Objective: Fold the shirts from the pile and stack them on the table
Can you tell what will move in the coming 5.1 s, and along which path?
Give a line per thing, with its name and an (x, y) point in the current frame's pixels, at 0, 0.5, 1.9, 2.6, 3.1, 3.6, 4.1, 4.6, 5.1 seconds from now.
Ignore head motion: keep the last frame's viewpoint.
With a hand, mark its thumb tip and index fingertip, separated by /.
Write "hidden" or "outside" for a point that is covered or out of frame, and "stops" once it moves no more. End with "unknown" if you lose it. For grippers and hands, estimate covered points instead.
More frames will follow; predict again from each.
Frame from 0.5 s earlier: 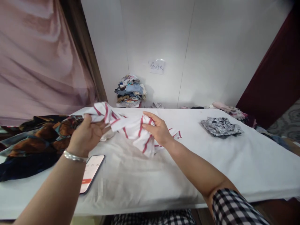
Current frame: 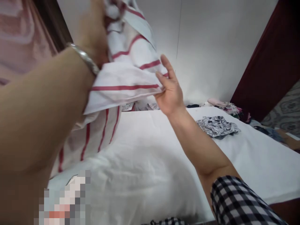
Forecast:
white shirt with red stripes: (122, 81) (162, 133) (151, 149) (150, 151) (143, 151) (157, 151) (157, 151) (160, 152) (162, 151)
right hand: (157, 70)/(160, 57) (194, 133)/(199, 129) (168, 171)/(161, 162) (147, 169)/(143, 172) (180, 135)/(178, 132) (225, 146)/(226, 139) (183, 164)/(180, 157) (174, 160)/(171, 154) (168, 164)/(165, 156)

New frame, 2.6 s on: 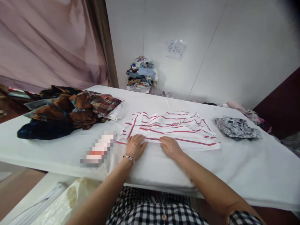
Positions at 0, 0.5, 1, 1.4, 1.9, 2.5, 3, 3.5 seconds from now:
white shirt with red stripes: (168, 130) (162, 128) (169, 133) (173, 132) (176, 133) (176, 134) (174, 135) (168, 130)
left hand: (146, 142)/(146, 137) (144, 139)/(140, 130) (147, 141)/(146, 133) (154, 142)/(163, 138) (155, 129)/(154, 124) (155, 117)/(151, 119) (155, 116)/(150, 118) (156, 93)/(154, 91)
right hand: (163, 143)/(159, 145) (204, 122)/(200, 120) (243, 145)/(245, 139) (196, 149)/(193, 143) (188, 143)/(184, 138) (181, 145)/(178, 139) stops

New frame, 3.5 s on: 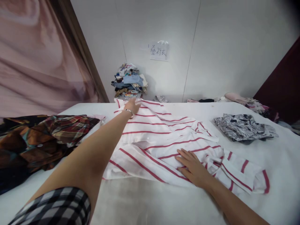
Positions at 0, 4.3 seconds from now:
white shirt with red stripes: (162, 145) (149, 151)
left hand: (139, 103)/(137, 101) (99, 175)/(98, 166)
right hand: (178, 168)/(174, 158) (227, 151)/(227, 146)

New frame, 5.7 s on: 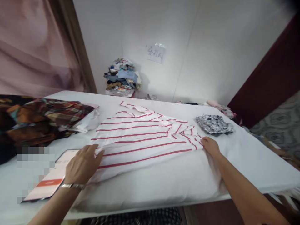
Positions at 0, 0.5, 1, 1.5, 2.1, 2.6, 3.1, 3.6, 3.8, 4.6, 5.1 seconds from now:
white shirt with red stripes: (141, 139) (138, 139) (136, 138) (137, 137) (138, 138) (142, 138) (139, 138) (138, 135) (136, 134) (148, 139) (148, 139)
left hand: (104, 149)/(100, 146) (117, 160)/(118, 149) (117, 160)/(118, 148) (124, 156)/(124, 147) (134, 147)/(136, 145) unknown
right hand: (202, 139)/(201, 140) (193, 119)/(193, 123) (183, 117)/(185, 116) (196, 90)/(196, 92) (185, 134)/(180, 130) (188, 141)/(182, 136) (179, 146)/(175, 141) (194, 134)/(193, 132) (197, 137)/(195, 137) (170, 148)/(167, 141) (169, 148)/(167, 141)

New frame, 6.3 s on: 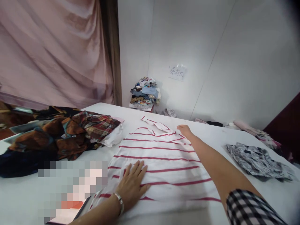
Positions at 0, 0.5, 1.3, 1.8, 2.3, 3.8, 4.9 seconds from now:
white shirt with red stripes: (159, 162) (158, 161) (158, 162) (160, 175) (162, 176) (163, 175) (163, 174)
left hand: (148, 185)/(149, 167) (149, 187)/(150, 170) (144, 131)/(144, 131) (137, 157)/(141, 160) (135, 158)/(139, 160) (197, 169)/(192, 167) unknown
right hand: (177, 127)/(176, 129) (165, 124)/(165, 125) (197, 115)/(199, 115) (219, 157)/(219, 154) (220, 165)/(221, 161) (209, 176)/(201, 173) (220, 167)/(216, 167)

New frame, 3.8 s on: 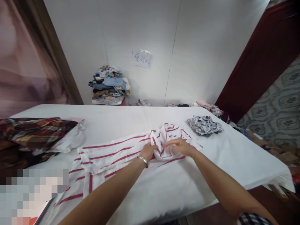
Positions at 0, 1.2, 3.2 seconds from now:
right hand: (169, 147)/(165, 147) (181, 138)/(178, 139) (166, 136)/(166, 138)

